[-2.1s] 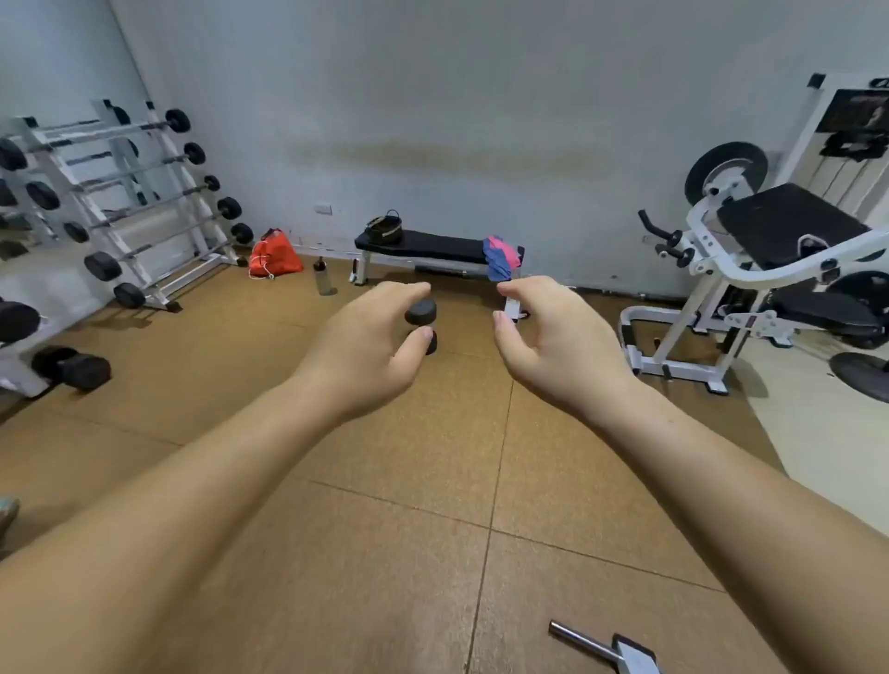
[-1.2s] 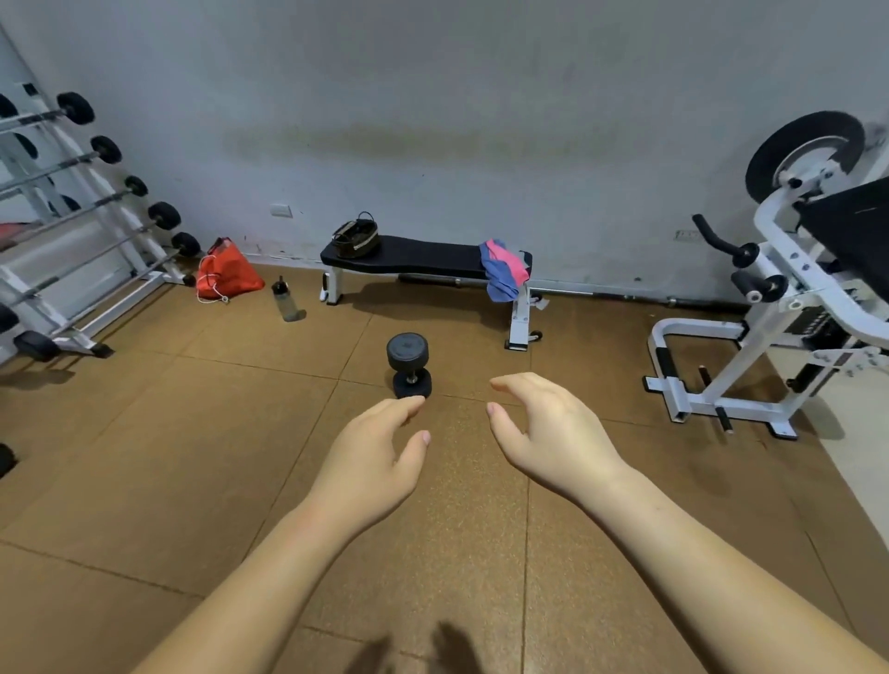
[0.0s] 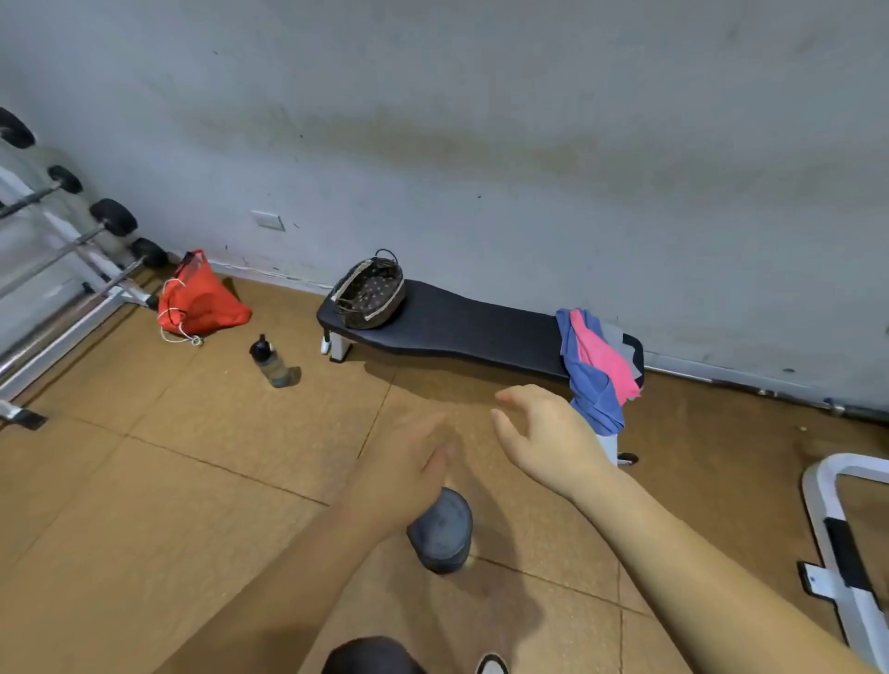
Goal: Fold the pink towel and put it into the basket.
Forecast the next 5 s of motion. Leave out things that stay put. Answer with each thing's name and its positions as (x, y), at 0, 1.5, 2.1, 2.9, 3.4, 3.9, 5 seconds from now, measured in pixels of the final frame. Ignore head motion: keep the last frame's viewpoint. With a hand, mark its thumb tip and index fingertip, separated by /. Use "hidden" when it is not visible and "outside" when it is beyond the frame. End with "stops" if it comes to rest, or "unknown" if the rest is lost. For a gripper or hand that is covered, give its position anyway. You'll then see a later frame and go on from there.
pink towel: (603, 359) (585, 351) (591, 353) (581, 313) (523, 306) (478, 336) (471, 348)
left hand: (441, 449)/(445, 437) (569, 296)/(576, 297) (552, 316)/(563, 311) (562, 264)/(561, 263) (490, 277)/(487, 274) (436, 299)/(444, 301) (429, 283)/(428, 288)
right hand: (497, 413)/(496, 397) (583, 307)/(585, 310) (582, 309)/(586, 315) (586, 273)/(594, 275) (545, 289)/(545, 295) (496, 305)/(497, 313) (499, 303)/(503, 312)

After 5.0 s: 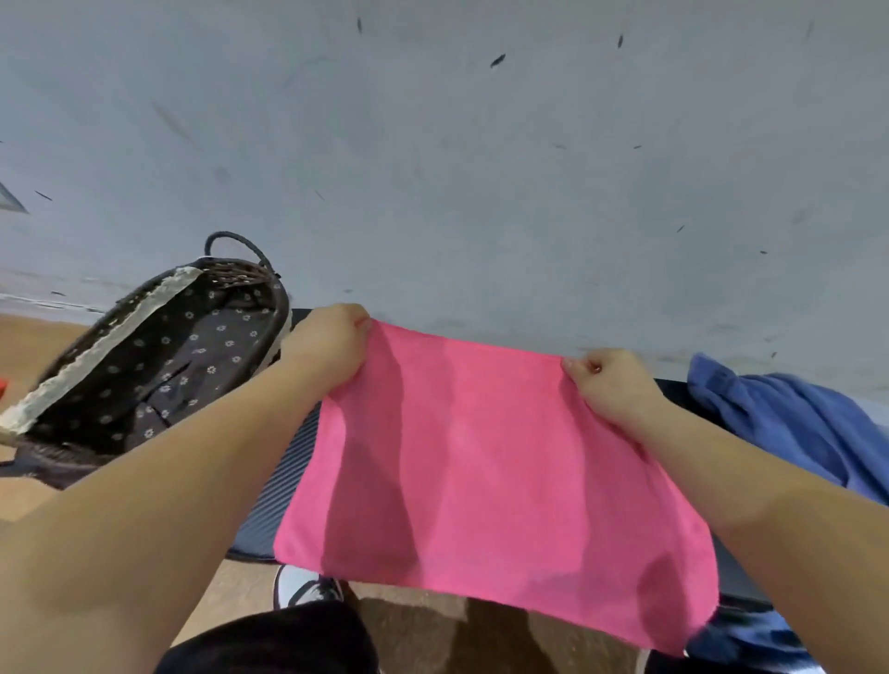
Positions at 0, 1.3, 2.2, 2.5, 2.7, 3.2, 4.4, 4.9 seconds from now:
pink towel: (493, 475) (494, 473) (508, 457) (553, 467) (535, 464) (530, 458) (631, 498) (508, 453)
left hand: (364, 322)/(364, 332) (489, 447)/(466, 389) (711, 452)/(715, 453) (735, 382)/(736, 383) (697, 396)/(694, 361) (677, 445)/(658, 396) (680, 342)/(687, 358) (426, 346)/(422, 361)
right hand: (569, 361)/(591, 391) (660, 454)/(659, 469) (784, 466)/(786, 454) (728, 481)/(708, 492) (760, 468)/(770, 485) (770, 504)/(783, 526) (769, 461)/(773, 480) (435, 439)/(443, 455)

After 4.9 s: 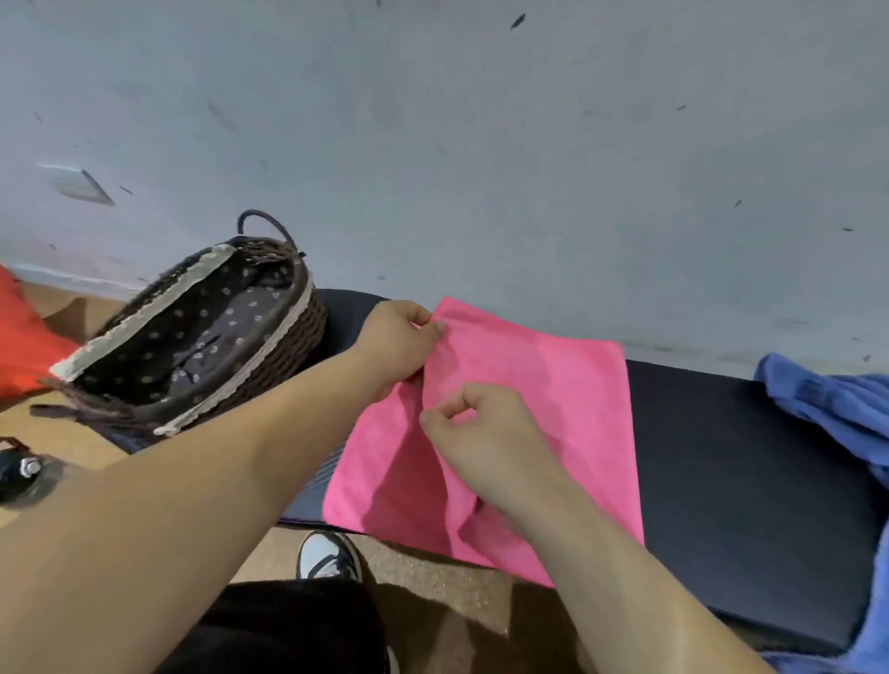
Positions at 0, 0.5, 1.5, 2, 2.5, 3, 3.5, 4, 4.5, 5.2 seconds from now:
pink towel: (514, 438) (481, 443) (561, 473) (547, 476) (545, 478) (529, 471) (519, 472) (543, 465) (539, 453) (581, 456)
left hand: (440, 323)/(435, 338) (382, 363)/(384, 350) (467, 439)/(464, 441) (480, 503)/(442, 487) (463, 510)/(440, 505) (430, 484)/(419, 494) (414, 454)/(392, 453) (518, 527)/(487, 441) (533, 474)/(486, 409) (587, 540)/(587, 451)
right hand: (430, 412)/(436, 429) (418, 415)/(416, 427) (572, 484)/(564, 410) (497, 382)/(494, 377) (494, 344)/(493, 342) (472, 310)/(471, 318) (494, 321)/(491, 309) (607, 413)/(635, 380) (599, 422)/(629, 378) (612, 536)/(619, 455)

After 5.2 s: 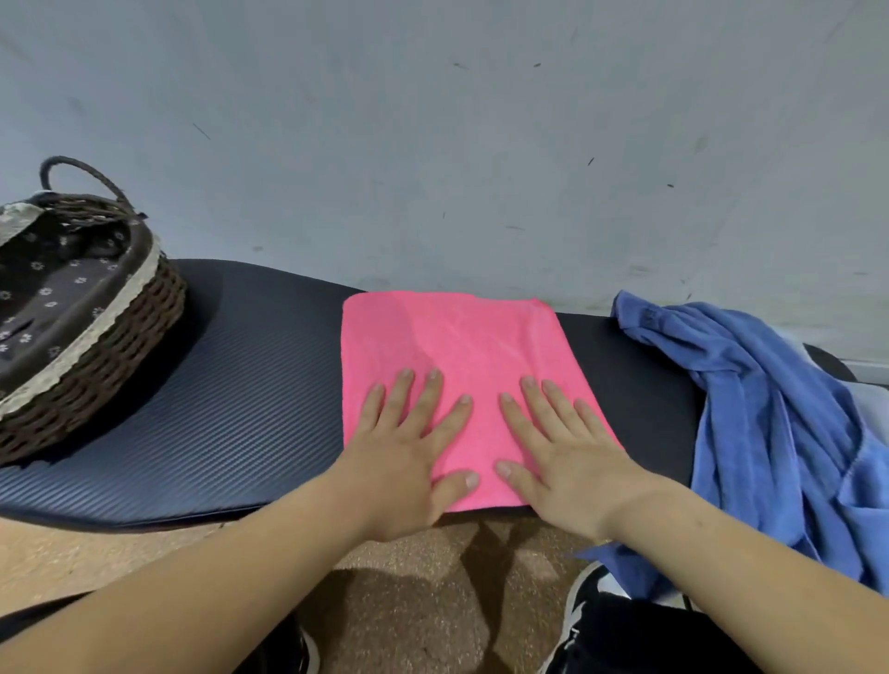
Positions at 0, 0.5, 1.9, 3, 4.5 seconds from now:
pink towel: (465, 396) (475, 395) (465, 451) (452, 416) (490, 401)
left hand: (475, 471)/(471, 391) (449, 489)/(447, 417) (358, 386)/(360, 387) (348, 360)/(344, 345) (532, 406)/(540, 383)
right hand: (495, 462)/(500, 391) (501, 449)/(513, 386) (591, 400)/(606, 426) (555, 373)/(560, 359) (524, 371)/(538, 408)

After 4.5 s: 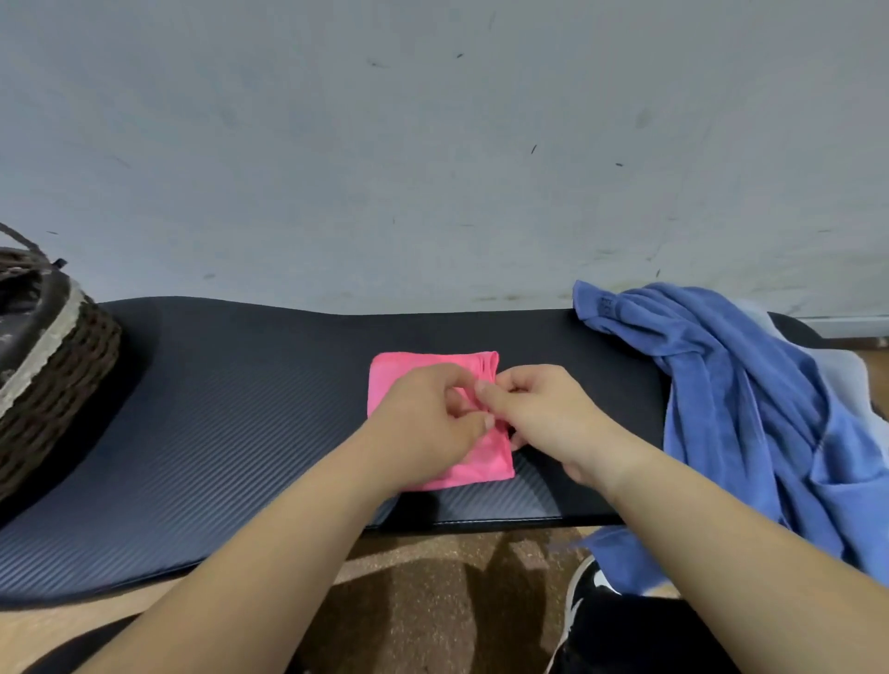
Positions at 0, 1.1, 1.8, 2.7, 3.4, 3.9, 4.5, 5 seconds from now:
pink towel: (442, 417) (438, 420) (399, 414) (422, 416) (395, 413) (203, 392) outside (59, 336)
left hand: (485, 418)/(490, 393) (403, 410)/(364, 410) (384, 385)/(376, 360) (442, 440)/(448, 377) (364, 444)/(355, 395) (82, 416)/(66, 361) outside outside
right hand: (475, 381)/(494, 418) (458, 434)/(464, 356) (416, 459)/(428, 366) (448, 389)/(441, 353) (426, 438)/(425, 400) (208, 417)/(248, 380) outside outside

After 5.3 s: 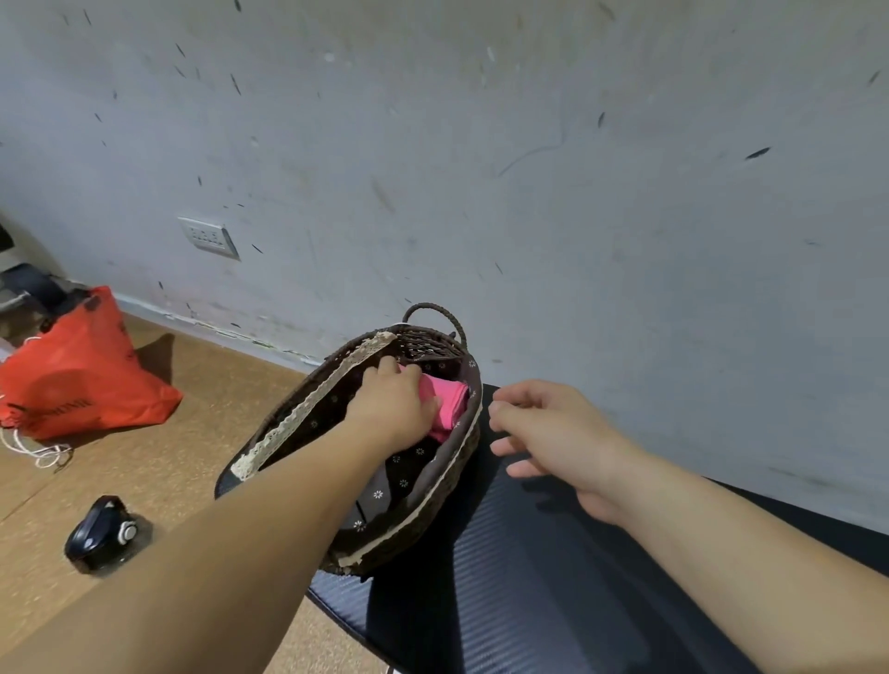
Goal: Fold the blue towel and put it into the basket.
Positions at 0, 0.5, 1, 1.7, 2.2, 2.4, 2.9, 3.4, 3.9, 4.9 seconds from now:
pink towel: (439, 404) (390, 384) stops
left hand: (434, 397)/(413, 386) (482, 395)/(494, 393) outside outside outside outside outside outside (686, 623)/(650, 598) (675, 626)/(610, 529)
right hand: (494, 403)/(488, 404) (623, 443)/(608, 450) outside outside outside outside outside outside outside outside/(788, 597)

